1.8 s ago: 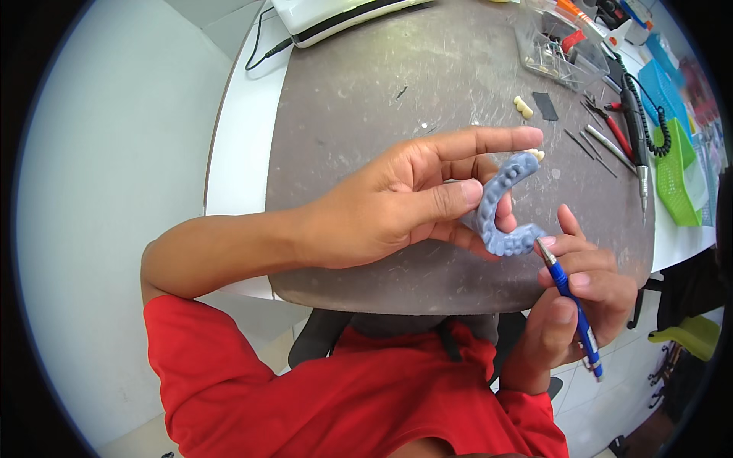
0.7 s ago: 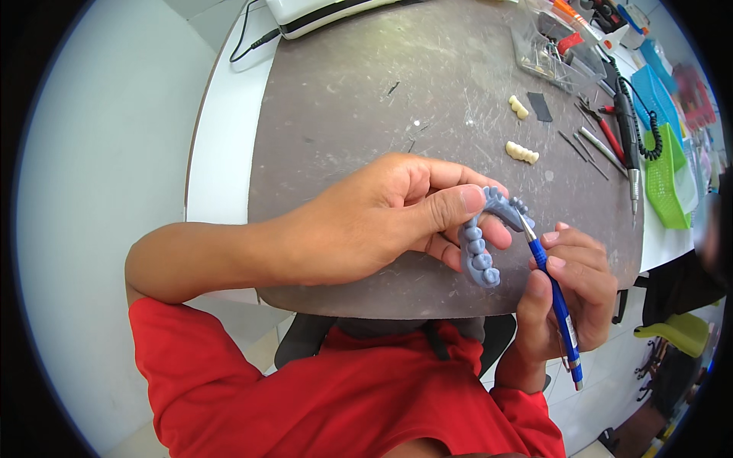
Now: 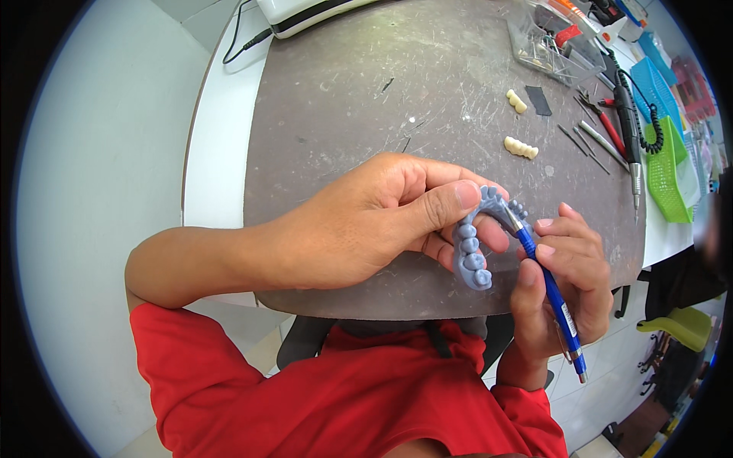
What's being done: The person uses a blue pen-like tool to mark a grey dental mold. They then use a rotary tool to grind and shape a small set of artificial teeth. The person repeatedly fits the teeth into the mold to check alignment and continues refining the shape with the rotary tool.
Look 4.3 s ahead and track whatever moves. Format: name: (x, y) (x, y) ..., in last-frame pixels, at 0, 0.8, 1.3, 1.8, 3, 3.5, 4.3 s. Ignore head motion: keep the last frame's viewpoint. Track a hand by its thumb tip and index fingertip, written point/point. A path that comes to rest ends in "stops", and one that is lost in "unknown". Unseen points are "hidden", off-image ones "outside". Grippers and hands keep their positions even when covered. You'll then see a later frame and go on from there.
grey-blue dental mold: (486, 214) (492, 210) (490, 213) (491, 212) (494, 190) (483, 206) (483, 210)
blue mechanical pencil: (549, 289) (556, 294) (544, 299) (544, 298) (569, 316) (572, 289) (557, 292)
left hand: (481, 180)/(502, 201) (488, 208)/(502, 192) (490, 240)/(500, 187) (493, 234)/(502, 190) (467, 243)/(496, 157) (484, 195)/(492, 194) (482, 205)/(494, 196)
right hand: (516, 257)/(543, 252) (523, 260)/(551, 255) (508, 264)/(541, 266) (511, 264)/(541, 260) (549, 306)/(580, 293) (551, 268)/(572, 257) (524, 269)/(553, 265)

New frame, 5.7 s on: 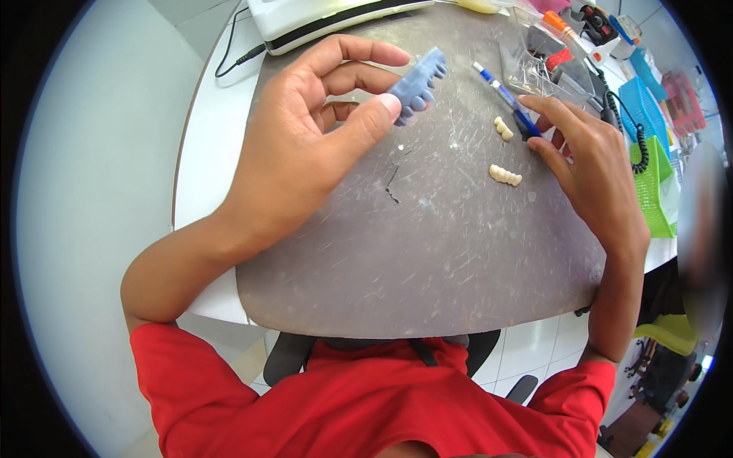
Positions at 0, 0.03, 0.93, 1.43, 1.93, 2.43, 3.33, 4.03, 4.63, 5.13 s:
grey-blue dental mold: (417, 85) (416, 84) (440, 87) (446, 68) (478, 102) (482, 116) (478, 110) (484, 116) stops
blue mechanical pencil: (510, 100) (510, 108) (505, 115) stops
long ivory artificial teeth bridge: (505, 175) (505, 175) (505, 175) (494, 172) (519, 109) (504, 119) (496, 113) (500, 122) stops
left hand: (398, 105)/(404, 63) (398, 103)/(404, 61) (453, 115)/(437, 57) (454, 101)/(440, 36) (464, 147)/(474, 61) (466, 162)/(484, 73) (469, 154)/(480, 69) (462, 158)/(491, 72) (459, 152)/(488, 64) (470, 151)/(481, 80)
right hand: (543, 136)/(533, 97) (544, 136)/(532, 96) (522, 333)/(550, 286) (518, 192)/(516, 173) (523, 113)/(517, 92) (511, 124)/(506, 99) (514, 116)/(503, 102) (510, 122)/(506, 106) (509, 122)/(503, 101) (499, 137)/(501, 102)

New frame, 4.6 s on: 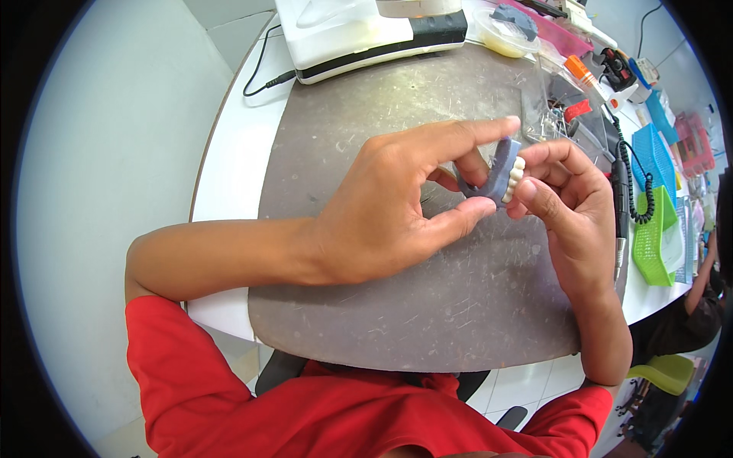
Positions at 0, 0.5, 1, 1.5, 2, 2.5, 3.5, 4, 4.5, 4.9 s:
grey-blue dental mold: (499, 173) (498, 177) (499, 181) (502, 174) (507, 185) (507, 176) (486, 198) (483, 200) (492, 164) (488, 165)
long ivory artificial teeth bridge: (514, 180) (512, 184) (514, 182) (516, 182) (526, 187) (521, 188) (474, 167) (475, 165) (490, 135) (502, 163)
left hand: (475, 206)/(513, 125) (485, 208)/(504, 138) (491, 206)/(505, 139) (478, 212)/(508, 137) (475, 212)/(530, 143) (472, 207)/(525, 138) (474, 146)/(505, 170) (474, 154)/(504, 176) (478, 166)/(484, 125) (479, 197)/(492, 128)
right hand: (524, 183)/(521, 159) (512, 196)/(519, 159) (521, 193)/(521, 158) (518, 200)/(523, 167) (519, 209)/(531, 184) (521, 209)/(537, 180) (488, 256)/(509, 140) (486, 257)/(508, 140) (517, 198)/(514, 172) (527, 177)/(511, 176)

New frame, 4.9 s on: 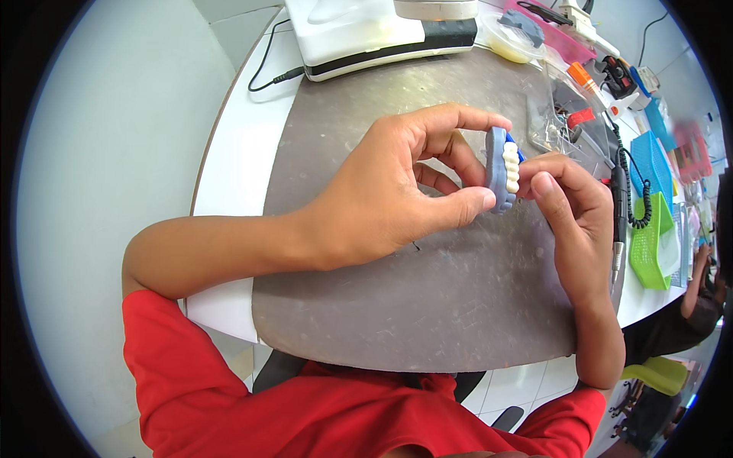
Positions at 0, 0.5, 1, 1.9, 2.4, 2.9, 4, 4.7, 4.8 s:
grey-blue dental mold: (497, 169) (499, 181) (497, 183) (496, 178) (454, 196) (459, 196) (454, 193) (458, 203) (459, 196)
long ivory artificial teeth bridge: (511, 167) (513, 174) (511, 175) (514, 172) (471, 199) (440, 203) (433, 210) stops
small black sheet of articulating paper: hidden hidden hidden hidden (545, 193) (546, 190) (483, 199) (442, 186) (455, 179)
left hand: (488, 200)/(500, 132) (480, 214)/(508, 143) (479, 210)/(508, 146) (472, 209)/(505, 141) (453, 224)/(466, 168) (426, 220)/(440, 198) (421, 216)/(432, 203) stops
right hand: (533, 181)/(517, 180) (513, 184)/(506, 195) (512, 186)/(505, 199) (513, 182)/(504, 190) (647, 145)/(623, 126) (554, 183)/(544, 159) (533, 200)/(531, 193) (471, 141)/(461, 123) (483, 136)/(477, 128)

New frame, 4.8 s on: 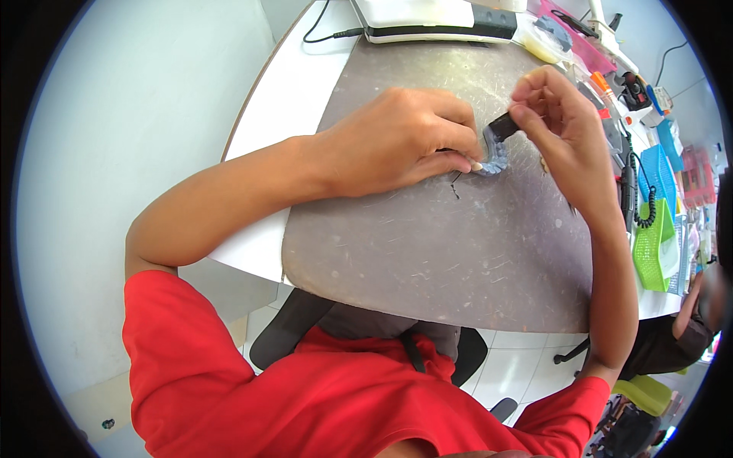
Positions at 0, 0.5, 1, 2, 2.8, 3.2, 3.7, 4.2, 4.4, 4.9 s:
grey-blue dental mold: (495, 156) (494, 148) (493, 146) (491, 143) (493, 144) (490, 143) (489, 142) stops
small black sheet of articulating paper: (504, 126) (531, 158) (497, 190) (495, 174) (497, 182) (496, 183) (491, 190) stops
right hand: (519, 109)/(513, 102) (544, 162)/(530, 141) (513, 188)/(507, 180) (518, 181)/(514, 170) (515, 190)/(513, 179) (516, 187)/(512, 179) (511, 196)/(509, 188) (511, 193)/(509, 188) stops

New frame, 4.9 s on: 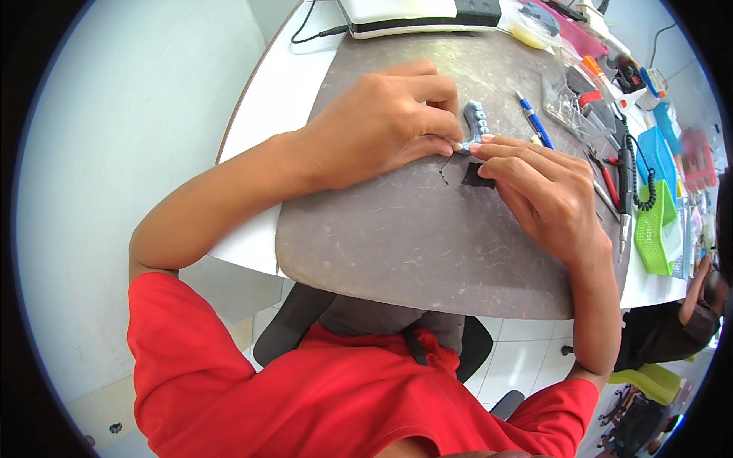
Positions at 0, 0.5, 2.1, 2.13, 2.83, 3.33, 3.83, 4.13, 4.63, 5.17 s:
grey-blue dental mold: (474, 126) (475, 125) (466, 143) (466, 143) (460, 107) stops
long ivory artificial teeth bridge: (456, 145) (458, 143) (487, 136) (487, 136) (536, 127) (521, 138) (479, 130) (494, 182) (493, 167) (495, 158)
small black sheet of articulating paper: (479, 175) (479, 173) hidden hidden (512, 144) stops
black and silver rotary handpiece: (626, 187) (626, 187) (626, 187) (626, 187) (626, 187) (626, 187) (624, 181) (623, 179) (655, 196) (596, 240)
left hand: (445, 153)/(456, 138) (448, 147)/(454, 134) (473, 133)/(466, 122) (472, 132)/(466, 121) (436, 113)/(446, 94) (489, 148)/(505, 114) (485, 131)/(486, 122) (497, 180)/(505, 170) (497, 165)/(506, 155) (486, 170)/(495, 151)
right hand: (501, 177)/(499, 171) (502, 174)/(500, 167) (487, 145)/(489, 146) (489, 143)/(490, 145) (553, 124)/(520, 122) (543, 132)/(513, 128) (608, 137)/(597, 146) (609, 204)/(626, 229) (648, 158)/(629, 158) (536, 195)/(552, 179)

